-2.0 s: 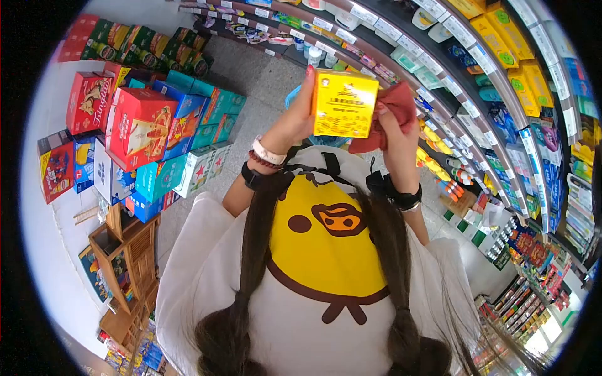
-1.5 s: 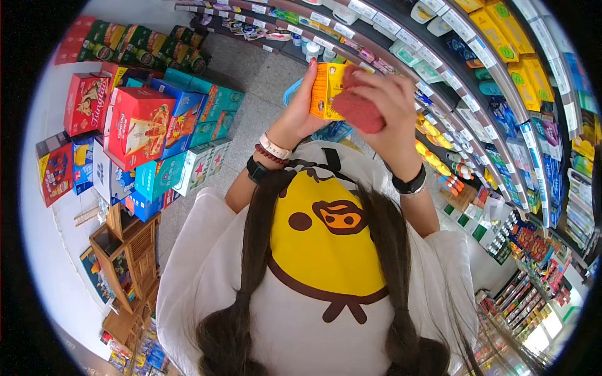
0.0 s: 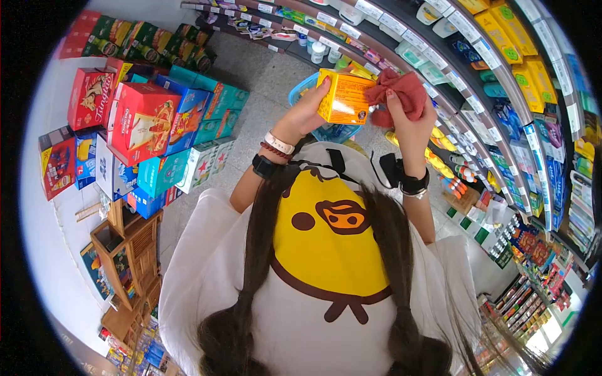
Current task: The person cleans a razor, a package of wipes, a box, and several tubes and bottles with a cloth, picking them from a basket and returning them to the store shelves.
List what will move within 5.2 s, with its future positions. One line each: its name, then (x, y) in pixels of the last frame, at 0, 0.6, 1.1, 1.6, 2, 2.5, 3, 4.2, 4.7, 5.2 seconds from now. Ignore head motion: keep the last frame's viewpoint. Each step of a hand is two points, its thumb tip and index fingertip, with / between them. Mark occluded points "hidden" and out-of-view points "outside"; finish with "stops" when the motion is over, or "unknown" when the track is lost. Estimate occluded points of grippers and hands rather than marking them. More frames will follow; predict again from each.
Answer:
red cloth: (397, 95) (359, 113) (375, 124) (405, 105) (348, 138) (368, 148) (397, 117) (432, 97) (383, 117) (377, 104)
yellow cube-shaped box: (344, 97) (339, 91) (341, 91) (350, 93) (356, 72) (358, 78) (357, 85) (366, 89) (368, 51) (384, 51)
left hand: (321, 73)/(353, 74) (326, 70)/(350, 65) (342, 109)/(343, 64) (345, 115)/(336, 60) (355, 99)/(335, 44) (355, 105)/(338, 51) (346, 112)/(344, 42) (359, 118)/(356, 56) (357, 48)/(363, 37) (369, 36)/(375, 32)
right hand: (386, 97)/(395, 87) (351, 127)/(356, 102) (364, 126)/(376, 110) (387, 109)/(395, 96) (342, 147)/(344, 124) (364, 153)/(370, 126) (402, 107)/(399, 90) (431, 92)/(439, 82) (383, 122)/(404, 62) (373, 111)/(414, 59)

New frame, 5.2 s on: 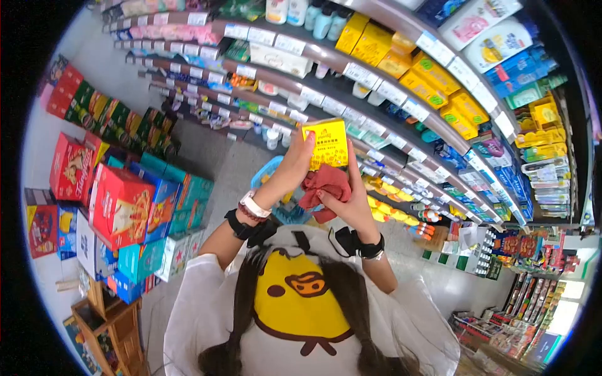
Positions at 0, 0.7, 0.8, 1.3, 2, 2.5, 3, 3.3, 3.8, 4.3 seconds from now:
red cloth: (325, 189) (370, 86) (370, 83) (372, 79) (372, 80) (377, 65) (374, 74) (372, 72) (369, 72) (358, 154)
yellow cube-shaped box: (325, 144) (379, 44) (379, 43) (381, 41) (383, 44) (383, 37) (383, 40) (380, 39) (380, 38) hidden
left hand: (312, 135)/(317, 127) (379, 55)/(362, 32) (376, 53)/(361, 30) (374, 52)/(370, 22) (378, 53)/(374, 23) (376, 42)/(379, 24) (369, 42)/(374, 17) (360, 43)/(368, 22) (361, 47)/(368, 22) (295, 118)/(298, 103)
right hand: (323, 195)/(348, 145) (369, 83)/(390, 62) (370, 78)/(393, 58) (370, 77)/(398, 50) (370, 79)/(401, 53) (375, 62)/(401, 41) (374, 70)/(403, 48) (370, 69)/(397, 47) (367, 69)/(396, 48) (360, 144)/(358, 136)

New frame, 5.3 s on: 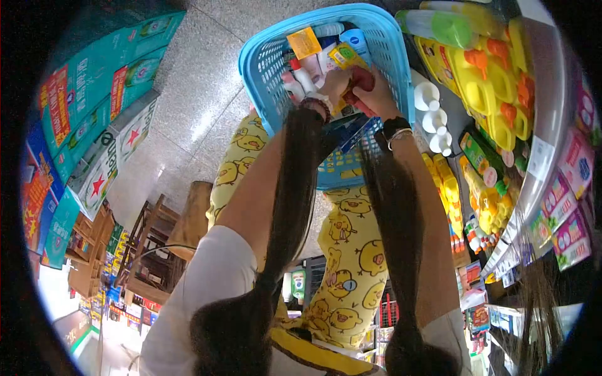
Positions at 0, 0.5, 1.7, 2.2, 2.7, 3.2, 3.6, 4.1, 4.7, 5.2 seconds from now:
red cloth: (360, 86) (376, 199) hidden hidden hidden hidden hidden hidden hidden hidden
long yellow box with green logo: (346, 59) (309, 150) hidden hidden hidden hidden hidden hidden hidden hidden
left hand: (348, 77)/(348, 72) (331, 206)/(332, 153) unknown
right hand: (352, 87)/(364, 65) (353, 205)/(343, 161) unknown

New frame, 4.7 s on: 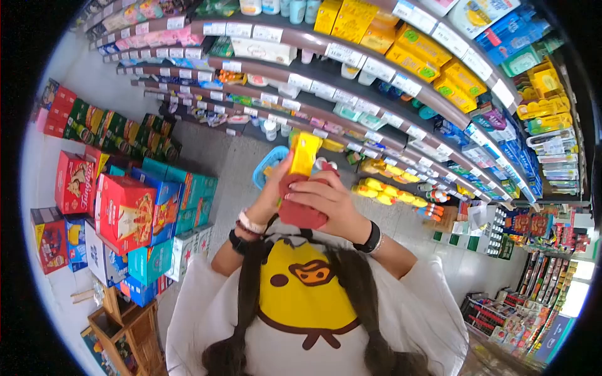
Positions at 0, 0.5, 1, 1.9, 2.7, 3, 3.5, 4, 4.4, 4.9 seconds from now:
red cloth: (301, 207) (320, 201) (312, 196) (352, 200) (382, 173) (405, 149) (435, 92) (434, 83) (434, 86) (430, 86)
long yellow box with green logo: (302, 164) (291, 165) (309, 168) (300, 142) (365, 136) (394, 113) (430, 59) (427, 51) stops
left hand: (291, 156)/(312, 156) (271, 148)/(304, 145) (291, 157)/(317, 159) (279, 132)/(303, 128) (353, 151)/(346, 101) (377, 120)/(378, 75) (418, 68)/(413, 35) (408, 52)/(406, 30) (406, 56)/(399, 29) (408, 61)/(403, 33)
right hand: (303, 217)/(291, 197) (319, 212)/(315, 190) (314, 205)/(305, 184) (352, 204)/(348, 175) (384, 174)/(390, 149) (405, 150)/(411, 129) (436, 90)/(451, 81) (436, 79)/(451, 70) (436, 83)/(451, 72) (433, 83)/(447, 73)

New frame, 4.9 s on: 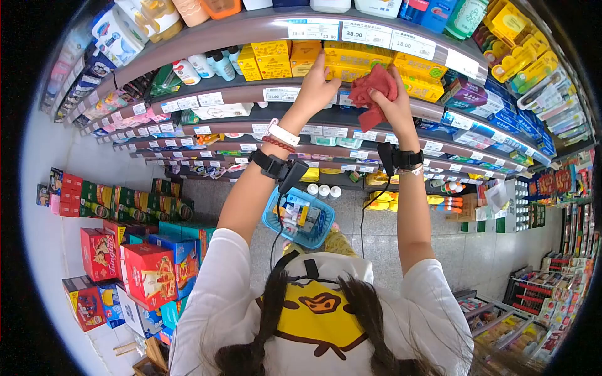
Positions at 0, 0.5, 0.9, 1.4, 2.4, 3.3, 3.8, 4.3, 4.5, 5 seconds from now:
red cloth: (373, 93) (325, 186) (318, 226) (300, 216) (271, 195) (267, 202) (260, 256) (279, 249) (272, 271) (269, 264)
long yellow box with green logo: (303, 215) (303, 215) (303, 215) (297, 219) (262, 207) (273, 223) (269, 215) (269, 223) (273, 222) (270, 231)
left hand: (338, 77)/(323, 48) (317, 198)/(319, 191) (295, 244)/(295, 247) (296, 222)/(293, 220) (259, 216)/(261, 209) (251, 200)/(272, 201) (247, 203)/(272, 202) (250, 208)/(274, 207) (255, 211)/(273, 208) (252, 215)/(266, 203)
right hand: (372, 90)/(390, 68) (324, 184)/(325, 176) (312, 218)/(313, 222) (300, 209)/(296, 211) (270, 189)/(266, 189) (271, 227)/(252, 209) (273, 261)/(250, 249) (280, 262)/(267, 243) (279, 275)/(261, 262) (275, 265)/(255, 253)

